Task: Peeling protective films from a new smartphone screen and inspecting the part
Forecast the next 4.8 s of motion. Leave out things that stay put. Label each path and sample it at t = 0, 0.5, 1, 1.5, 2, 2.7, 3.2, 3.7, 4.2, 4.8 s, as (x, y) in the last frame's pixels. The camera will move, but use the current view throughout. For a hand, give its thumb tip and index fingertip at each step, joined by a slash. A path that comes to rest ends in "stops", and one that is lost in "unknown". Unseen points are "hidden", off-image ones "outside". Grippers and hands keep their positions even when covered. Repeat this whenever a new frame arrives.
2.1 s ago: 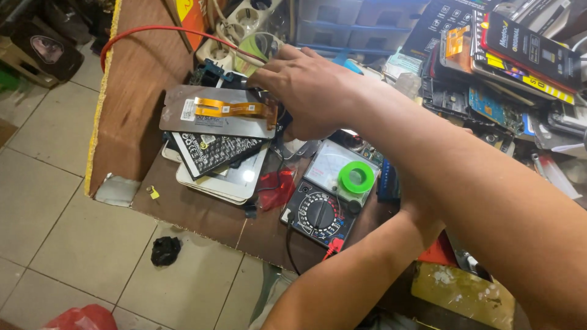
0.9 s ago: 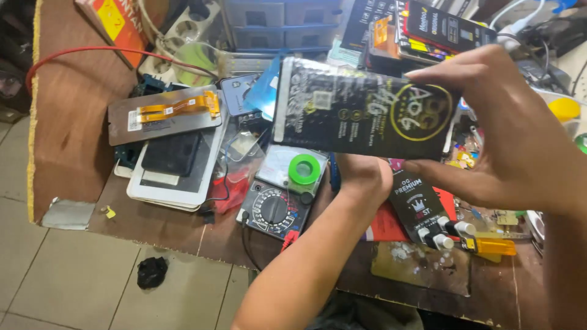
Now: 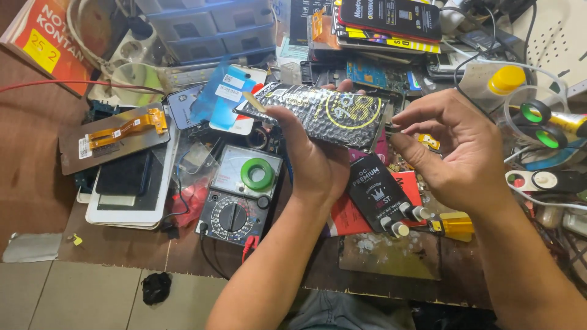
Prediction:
black bubble-wrap screen pouch: (314, 114) (312, 117) (313, 114) (305, 118) (308, 121) (330, 92) (352, 115) (361, 130) (315, 97) (352, 99)
small piece of clear tape: hidden hidden hidden hidden hidden hidden hidden (400, 116) (411, 103) (404, 37)
left hand: (270, 111)/(332, 89) (278, 116)/(326, 92) (308, 119)/(280, 100) (305, 118)/(320, 101) (300, 124)/(325, 97) (384, 113)/(387, 86) (396, 137)/(394, 151) (373, 128)/(358, 72) (363, 101)/(359, 84) (403, 145)/(404, 106)
right hand: (394, 135)/(398, 120) (390, 131)/(387, 119) (407, 122)/(409, 123) (414, 126)/(402, 114) (411, 126)/(400, 122) (405, 120)/(415, 125) (416, 113)/(425, 115) (407, 114)/(415, 117) (424, 107)/(429, 113) (389, 106)/(413, 57)

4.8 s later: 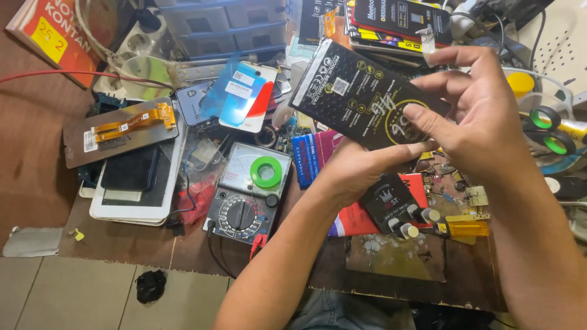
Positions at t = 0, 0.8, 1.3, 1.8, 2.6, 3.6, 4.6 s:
black bubble-wrap screen pouch: (369, 101) (138, 104) (168, 122) stops
smartphone with new screen and clamps: (387, 196) (387, 196) (387, 196) (379, 184) (398, 160) (404, 192) (411, 222)
small piece of clear tape: (427, 40) hidden hidden hidden (448, 96) (468, 139) (475, 200)
left hand: (422, 149)/(422, 110) (398, 108)/(386, 88) (295, 97)/(293, 100) (301, 97)/(297, 98) (410, 117)/(407, 123) (419, 144)/(403, 116) (443, 206)/(453, 177)
right hand: (408, 110)/(435, 61) (213, 86)/(146, 77) (371, 145)/(398, 79) (381, 167)/(390, 122) (409, 153)/(450, 105) (487, 129)/(481, 135) (486, 192)/(480, 201)

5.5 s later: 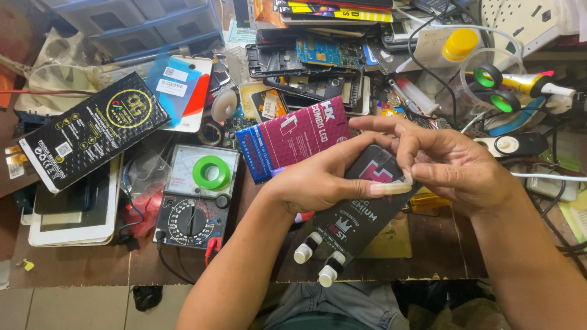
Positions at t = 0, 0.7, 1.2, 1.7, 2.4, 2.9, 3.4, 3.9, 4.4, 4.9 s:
left hand: (387, 189)/(403, 153) (384, 190)/(401, 152) (386, 191)/(405, 157) (392, 190)/(407, 166) (389, 184)/(402, 157) (387, 185)/(398, 152) (388, 184)/(395, 153) (387, 179)/(395, 152) (392, 183)/(395, 164) (408, 193)/(404, 180)
right hand: (416, 170)/(416, 179) (421, 175)/(414, 181) (414, 174)/(413, 182) (415, 173)/(426, 172) (401, 172)/(421, 166) (395, 173)/(422, 163) (402, 160)/(421, 152) (408, 157)/(423, 148) (405, 158)/(427, 148) (409, 171)/(426, 163)

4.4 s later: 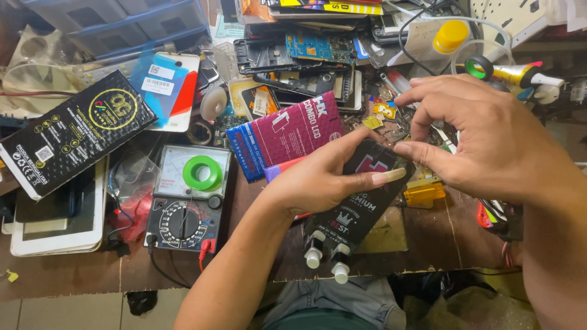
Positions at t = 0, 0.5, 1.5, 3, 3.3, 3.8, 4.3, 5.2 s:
smartphone with new screen and clamps: (356, 200) (352, 201) (358, 181) (341, 125) (344, 128) (337, 115) (347, 129) (349, 136)
small piece of clear tape: hidden hidden (393, 134) hidden hidden (366, 118) (367, 68) (365, 76)
left hand: (389, 176)/(391, 157) (405, 187)/(401, 173) (401, 157)/(389, 143) (339, 68)/(319, 88) (338, 69)/(326, 84) (333, 78)/(350, 69) (339, 92)/(365, 88) (362, 110)/(363, 91)
right hand: (401, 151)/(422, 140) (405, 164)/(422, 156) (394, 124)/(405, 126) (374, 144)/(377, 145) (366, 138)/(368, 137) (375, 119)/(371, 123) (376, 64)/(372, 67) (370, 72)/(371, 76)

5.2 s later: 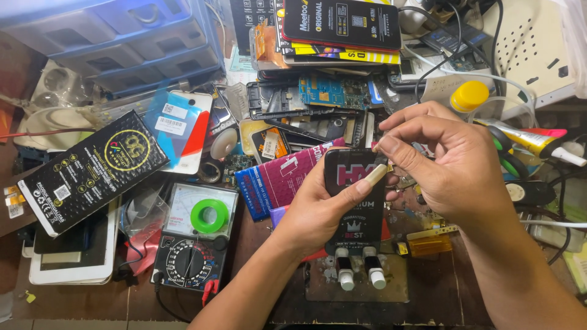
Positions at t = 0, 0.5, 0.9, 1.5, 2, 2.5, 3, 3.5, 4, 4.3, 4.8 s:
smartphone with new screen and clamps: (355, 204) (355, 204) (355, 207) (356, 212) (360, 218) (363, 220) (359, 224) (349, 199) (346, 205) (349, 211) (360, 226)
small piece of clear tape: (375, 147) (372, 147) (372, 153) (384, 161) (390, 164) (396, 170) (399, 188) (384, 180) hidden hidden hidden
left hand: (370, 182)/(373, 155) (370, 181)/(370, 163) (370, 184)/(370, 169) (382, 218)/(371, 180) (362, 189)/(372, 179) (392, 210)/(394, 188) (386, 240)/(369, 217) (389, 213)/(370, 199) (385, 219)/(371, 206) (386, 225)/(372, 210) (395, 236)/(376, 221)
right hand: (381, 144)/(381, 146) (380, 144)/(380, 145) (376, 154)/(380, 150) (373, 167)/(386, 158) (374, 185)/(389, 158) (391, 189)/(388, 158) (388, 205)/(392, 151) (445, 176)/(402, 154) (377, 185)/(383, 188) (375, 186)/(382, 193) (377, 208)/(387, 216)

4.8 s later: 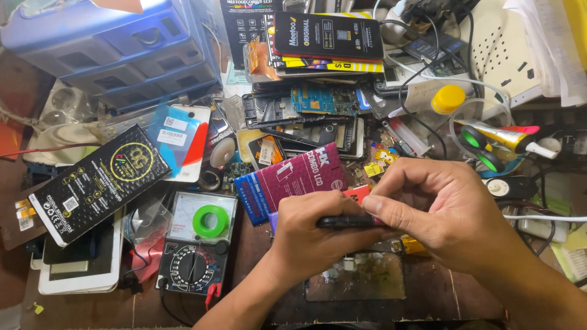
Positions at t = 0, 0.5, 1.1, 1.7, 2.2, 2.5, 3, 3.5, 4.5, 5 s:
smartphone with new screen and clamps: (350, 223) (360, 243) (323, 206) (307, 173) (308, 170) (316, 168) (331, 167) (314, 166) stops
left hand: (384, 231)/(365, 218) (383, 252)/(379, 222) (363, 217)/(342, 187) (263, 130)/(275, 129) (262, 132)/(274, 132) (258, 139)/(297, 120) (293, 179)/(304, 136) (279, 186)/(288, 147) (255, 190)/(286, 146) (269, 185)/(296, 144)
right hand: (365, 205)/(375, 212) (387, 225)/(369, 180) (414, 202)/(411, 156) (356, 261)/(378, 152) (333, 219)/(374, 146) (346, 216)/(384, 129) (380, 201)/(387, 120) (322, 182)/(321, 170) (336, 186)/(313, 175) (341, 183)/(317, 173)

